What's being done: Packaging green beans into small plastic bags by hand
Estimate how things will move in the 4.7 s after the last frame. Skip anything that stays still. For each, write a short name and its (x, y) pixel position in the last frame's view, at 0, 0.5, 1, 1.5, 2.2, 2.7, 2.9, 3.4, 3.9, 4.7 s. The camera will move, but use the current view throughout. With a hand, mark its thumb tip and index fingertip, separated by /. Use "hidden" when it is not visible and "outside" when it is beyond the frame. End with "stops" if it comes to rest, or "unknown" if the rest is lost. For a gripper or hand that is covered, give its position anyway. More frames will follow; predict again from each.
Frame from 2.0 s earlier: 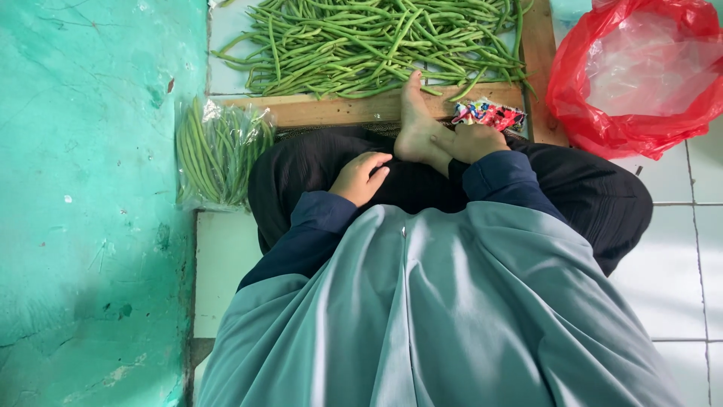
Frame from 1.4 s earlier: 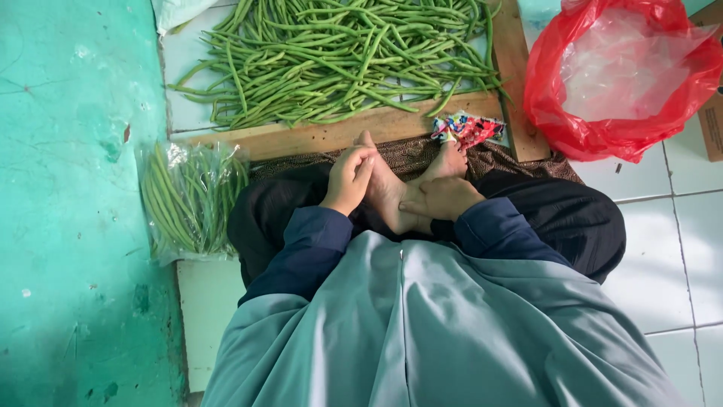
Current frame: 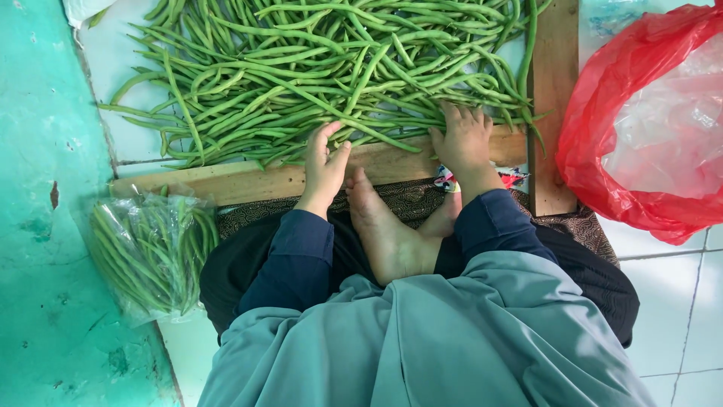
small clear plastic bag: hidden hidden hidden hidden hidden outside outside (594, 159) (359, 153) (404, 113)
left hand: (347, 140)/(338, 120) (353, 147)/(350, 129) (350, 148)/(350, 132) (431, 171)/(433, 147) (628, 201)/(647, 181) (621, 145)/(616, 134) (623, 148)/(610, 155) (514, 141)/(536, 113) (314, 157)/(317, 150) (301, 120)/(304, 117)
right hand: (432, 134)/(445, 106) (457, 114)/(460, 98) (390, 164)/(389, 148) (433, 164)/(441, 146) (697, 137)/outside outside outside (668, 196)/(686, 183) (442, 142)/(449, 128) (489, 106)/(506, 111)

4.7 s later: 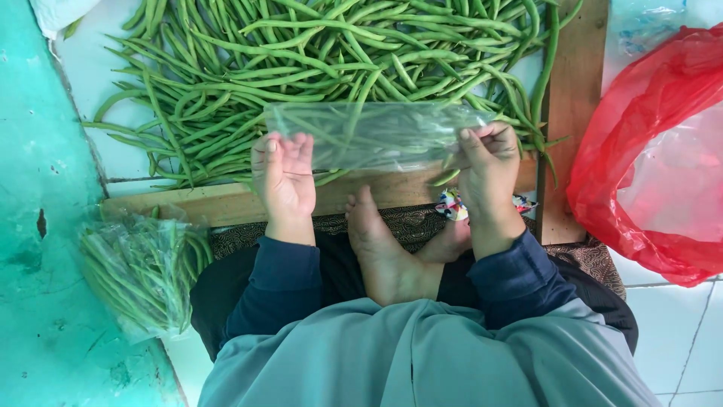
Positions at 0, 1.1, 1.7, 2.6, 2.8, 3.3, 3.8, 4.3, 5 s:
small clear plastic bag: (375, 136) (401, 138) (396, 134) (391, 117) (385, 120) (381, 118) (370, 144) (346, 287) (320, 299)
left hand: (271, 144)/(273, 141) (314, 137)/(319, 150) (303, 136)/(316, 147) (319, 135)/(315, 133) (314, 136)/(313, 140) (307, 132)/(302, 126) (294, 152)/(290, 147) (351, 316)/(353, 304) (345, 303)/(347, 314)
right hand: (464, 128)/(481, 133) (502, 113)/(507, 123) (487, 116)/(484, 126) (478, 117)/(475, 133) (467, 122)/(461, 140) (466, 118)/(467, 129) (453, 147)/(450, 156) (357, 300)/(364, 294) (351, 335)/(349, 333)

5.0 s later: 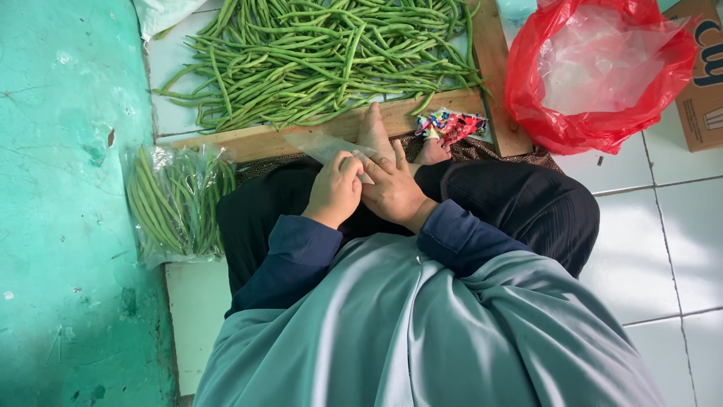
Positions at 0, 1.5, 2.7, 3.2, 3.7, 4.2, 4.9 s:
small clear plastic bag: (333, 153) (274, 23) (301, 8) (306, 9) (304, 17) (298, 35) (304, 102)
green bean: hidden (368, 39) (368, 39) (372, 43) outside (388, 24) (306, 119)
left hand: (353, 174)/(355, 174) (249, 38)/(243, 26) (324, 34)/(334, 22) (327, 35)/(338, 23) (326, 47)/(334, 27) (307, 57)/(319, 29) (283, 96)/(300, 79)
right hand: (359, 187)/(358, 182) (400, 78)/(405, 63) (418, 38)/(417, 23) (400, 60)/(399, 50) outside (461, 8)/(462, 11) (359, 60)/(356, 53)

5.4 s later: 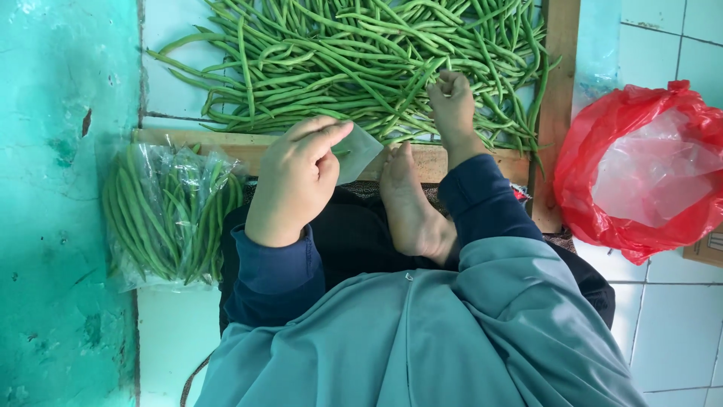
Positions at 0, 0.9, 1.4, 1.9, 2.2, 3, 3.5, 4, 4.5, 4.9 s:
small clear plastic bag: (354, 153) (382, 174) (419, 259) (400, 245) (378, 205) (366, 180) (377, 204) (410, 286) (414, 304) (382, 222)
green bean: (435, 75) (558, 173) (464, 275) (396, 254) hidden hidden hidden hidden hidden hidden
green bean: hidden (367, 95) (367, 95) (367, 95) (367, 95) (363, 90) (494, 188) outside (423, 367) hidden
left hand: (323, 148)/(348, 121) (355, 161)/(382, 147) (399, 245)/(426, 241) (372, 231)/(402, 218) (354, 193)/(379, 178) (346, 171)/(367, 156) (353, 194)/(377, 180) (385, 268)/(421, 256) (387, 286)/(428, 281) (354, 217)/(382, 202)
right hand: (431, 84)/(440, 75) (658, 195)/(661, 177) (481, 262)/(494, 250) (485, 231)/(479, 218) (451, 162)/(447, 163) (403, 121)/(406, 116) (579, 183)/(575, 175) (576, 397)/(580, 364) (472, 326)/(479, 311) (441, 191)/(440, 183)

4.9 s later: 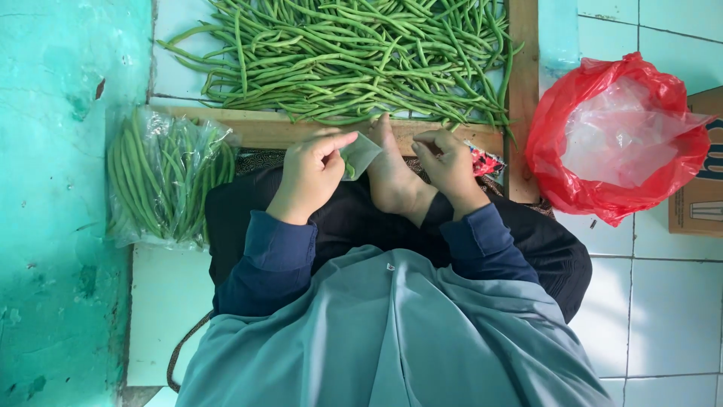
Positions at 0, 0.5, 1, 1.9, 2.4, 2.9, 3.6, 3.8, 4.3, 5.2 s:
small clear plastic bag: (357, 157) (353, 143) (354, 148) (356, 149) (357, 154) (363, 172) (373, 167) (369, 166) (372, 164) (362, 163)
green bean: hidden hidden hidden (383, 75) (488, 106) (360, 157) hidden hidden hidden hidden
green bean: hidden hidden hidden hidden hidden hidden hidden hidden (346, 69) (451, 149)
left hand: (332, 154)/(356, 136) (333, 137)/(355, 120) (335, 142)/(355, 122) (344, 135)/(363, 124) (339, 143)/(360, 127) (347, 156)/(369, 144) (354, 155)/(376, 144) (355, 152)/(377, 140) (357, 153)/(382, 137) (341, 146)/(362, 132)
right hand: (416, 144)/(414, 136) (375, 87)/(374, 75) (384, 81)/(391, 79) (381, 96)/(381, 88) (447, 107)/(455, 101) (376, 152)/(383, 136) (370, 110)/(368, 103) (349, 91)/(344, 85) (358, 90)/(351, 89) (441, 149)/(448, 139)

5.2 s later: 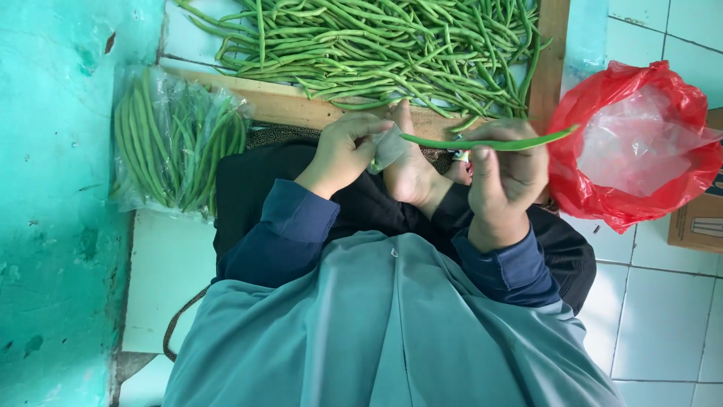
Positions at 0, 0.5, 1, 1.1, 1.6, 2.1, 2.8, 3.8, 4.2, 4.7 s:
small clear plastic bag: (386, 149) (401, 170) (394, 155) (395, 151) (397, 140) (384, 145) (426, 187) (445, 222) (450, 211) (448, 178)
green bean: (491, 144) (393, 181) hidden hidden hidden hidden hidden hidden hidden hidden
green bean: hidden hidden hidden hidden (384, 64) (425, 113) (562, 276) (434, 221) hidden hidden
left hand: (367, 130)/(390, 117) (381, 147)/(408, 142) (373, 142)/(397, 131) (375, 137)/(401, 126) (374, 128)/(399, 118) (364, 132)/(388, 120) (406, 168)/(439, 153) (430, 194)/(462, 188) (447, 203)/(478, 192) (414, 170)/(410, 135)
right hand: (481, 143)/(489, 133) (453, 164)/(458, 146) (405, 123)/(405, 115) (395, 112)/(396, 104) (397, 72)/(394, 64) (437, 124)/(441, 114) (610, 326)/(614, 312) (455, 232)/(458, 205) (402, 230)/(422, 187) (442, 193)/(443, 191)

